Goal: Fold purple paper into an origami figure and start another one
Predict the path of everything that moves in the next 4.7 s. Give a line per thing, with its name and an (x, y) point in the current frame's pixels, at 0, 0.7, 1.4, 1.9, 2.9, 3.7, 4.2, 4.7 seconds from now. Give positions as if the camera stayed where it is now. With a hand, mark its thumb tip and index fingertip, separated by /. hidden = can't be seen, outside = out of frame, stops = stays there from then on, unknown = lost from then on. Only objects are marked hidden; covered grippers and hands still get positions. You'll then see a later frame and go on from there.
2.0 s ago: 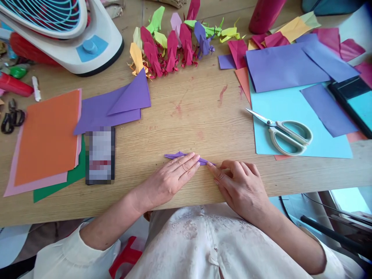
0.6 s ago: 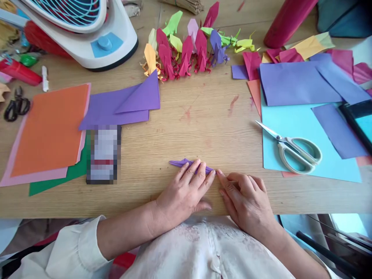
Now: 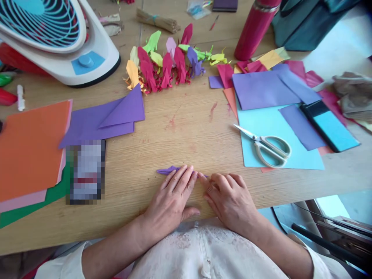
folded purple origami figure: (178, 170) (184, 172) (185, 172) (177, 141) (177, 145) (179, 144) (178, 142) (178, 140)
left hand: (201, 208)/(197, 173) (200, 207)/(199, 174) (177, 175)/(179, 168) (177, 140)/(167, 116) (179, 144)/(169, 153) (179, 144)/(168, 155) (178, 142)/(167, 153) (182, 143)/(176, 148)
right hand: (207, 192)/(198, 175) (211, 191)/(208, 179) (197, 178)/(196, 174) (184, 149)/(192, 154) (178, 145)/(185, 150) (178, 144)/(186, 148) (177, 146)/(186, 149) (177, 147)/(186, 151)

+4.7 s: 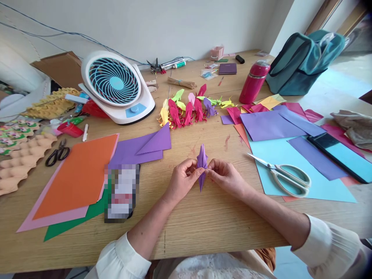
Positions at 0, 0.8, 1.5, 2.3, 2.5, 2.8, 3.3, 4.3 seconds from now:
folded purple origami figure: (202, 165) (204, 174) (203, 179) (210, 179) (211, 178) (212, 178) (210, 180) (209, 180)
left hand: (206, 168)/(200, 172) (207, 178)/(198, 183) (207, 182)/(191, 185) (208, 187)/(205, 182) (209, 185)/(209, 184) (209, 185)/(211, 186) (206, 190)/(211, 186) (204, 192)/(211, 186)
right hand: (202, 171)/(209, 175) (205, 175)/(207, 173) (209, 165)/(211, 176) (217, 175)/(220, 179) (219, 173)/(226, 178) (221, 171)/(232, 177) (218, 177)/(217, 179) (218, 177)/(216, 181)

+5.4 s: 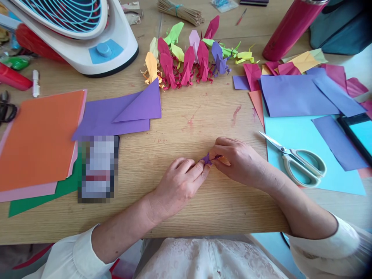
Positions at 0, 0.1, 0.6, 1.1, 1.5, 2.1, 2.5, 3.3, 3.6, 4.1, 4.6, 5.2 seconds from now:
left hand: (200, 177)/(209, 166) (200, 176)/(209, 166) (199, 177)/(208, 168) (199, 178)/(207, 168) (198, 178)/(207, 166) (198, 177)/(208, 165) (198, 176)/(209, 164) (198, 175)/(210, 168) (197, 175)/(210, 168) (198, 175)/(210, 165) (205, 175)/(215, 162) (209, 169)/(211, 167)
right hand: (215, 159)/(213, 162) (215, 159)/(214, 163) (214, 162)/(212, 166) (219, 167)/(217, 169) (222, 165)/(215, 167) (224, 167)/(219, 168) (226, 168)/(220, 168) (228, 165)/(217, 165) (228, 167)/(220, 167) (235, 171)/(222, 167) (235, 172)/(221, 165) (224, 169)/(222, 162)

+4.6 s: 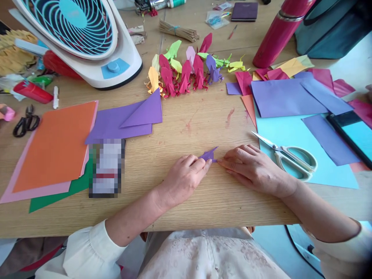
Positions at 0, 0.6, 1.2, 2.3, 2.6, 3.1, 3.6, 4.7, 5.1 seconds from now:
folded purple origami figure: (206, 157) (208, 156) (206, 156) (196, 154) (194, 154) (194, 152) (196, 152) (194, 157) (194, 160)
left hand: (202, 172)/(211, 161) (205, 167)/(207, 165) (203, 170)/(211, 163) (206, 158)/(201, 155) (203, 157)/(195, 160) (201, 157)/(197, 162) (199, 156)/(197, 161) (200, 156)/(198, 159) (197, 159)/(196, 163)
right hand: (230, 169)/(216, 163) (219, 166)/(218, 160) (219, 166)/(217, 169) (201, 155)/(204, 153) (199, 153)/(202, 154) (198, 154)/(203, 154) (198, 154)/(204, 154) (200, 154)/(205, 154) (200, 156)/(208, 162)

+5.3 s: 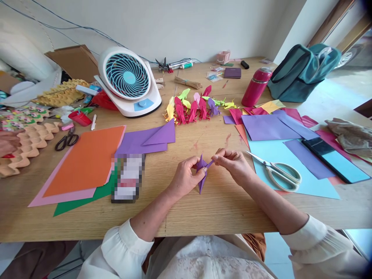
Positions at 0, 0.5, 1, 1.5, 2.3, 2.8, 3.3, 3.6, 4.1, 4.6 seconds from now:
folded purple origami figure: (202, 169) (202, 165) (205, 164) (208, 164) (206, 165) (211, 174) stops
left hand: (205, 168)/(203, 172) (206, 161)/(203, 164) (205, 162)/(201, 156) (200, 158)/(198, 153) (200, 165)/(200, 161) (202, 177)/(201, 176) (203, 173)/(204, 174) stops
right hand: (213, 156)/(217, 163) (200, 171)/(205, 175) (205, 165)/(209, 171) (204, 167)/(211, 170) (204, 170)/(207, 173) (214, 178)/(209, 171) (222, 181)/(211, 178) (221, 181)/(215, 182) stops

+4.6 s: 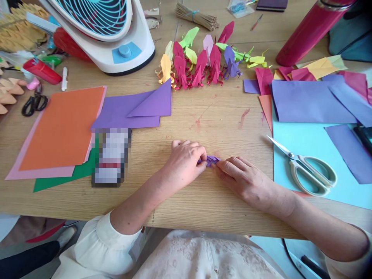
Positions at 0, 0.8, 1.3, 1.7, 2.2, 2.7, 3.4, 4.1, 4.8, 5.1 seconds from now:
left hand: (203, 160)/(202, 164) (205, 163)/(204, 166) (204, 166)/(205, 167) (203, 168)/(206, 167) (201, 173)/(208, 165) (198, 173)/(203, 169) (202, 172)/(204, 169) (202, 174)/(207, 167) (202, 173)/(209, 167) (200, 171)/(210, 165)
right hand: (225, 175)/(217, 177) (224, 175)/(214, 174) (224, 175)/(215, 174) (225, 175)/(216, 173) (226, 177)/(212, 170) (224, 176)/(212, 169) (222, 174)/(211, 168) (223, 168)/(212, 164) (222, 169)/(210, 164) (215, 159)/(213, 159)

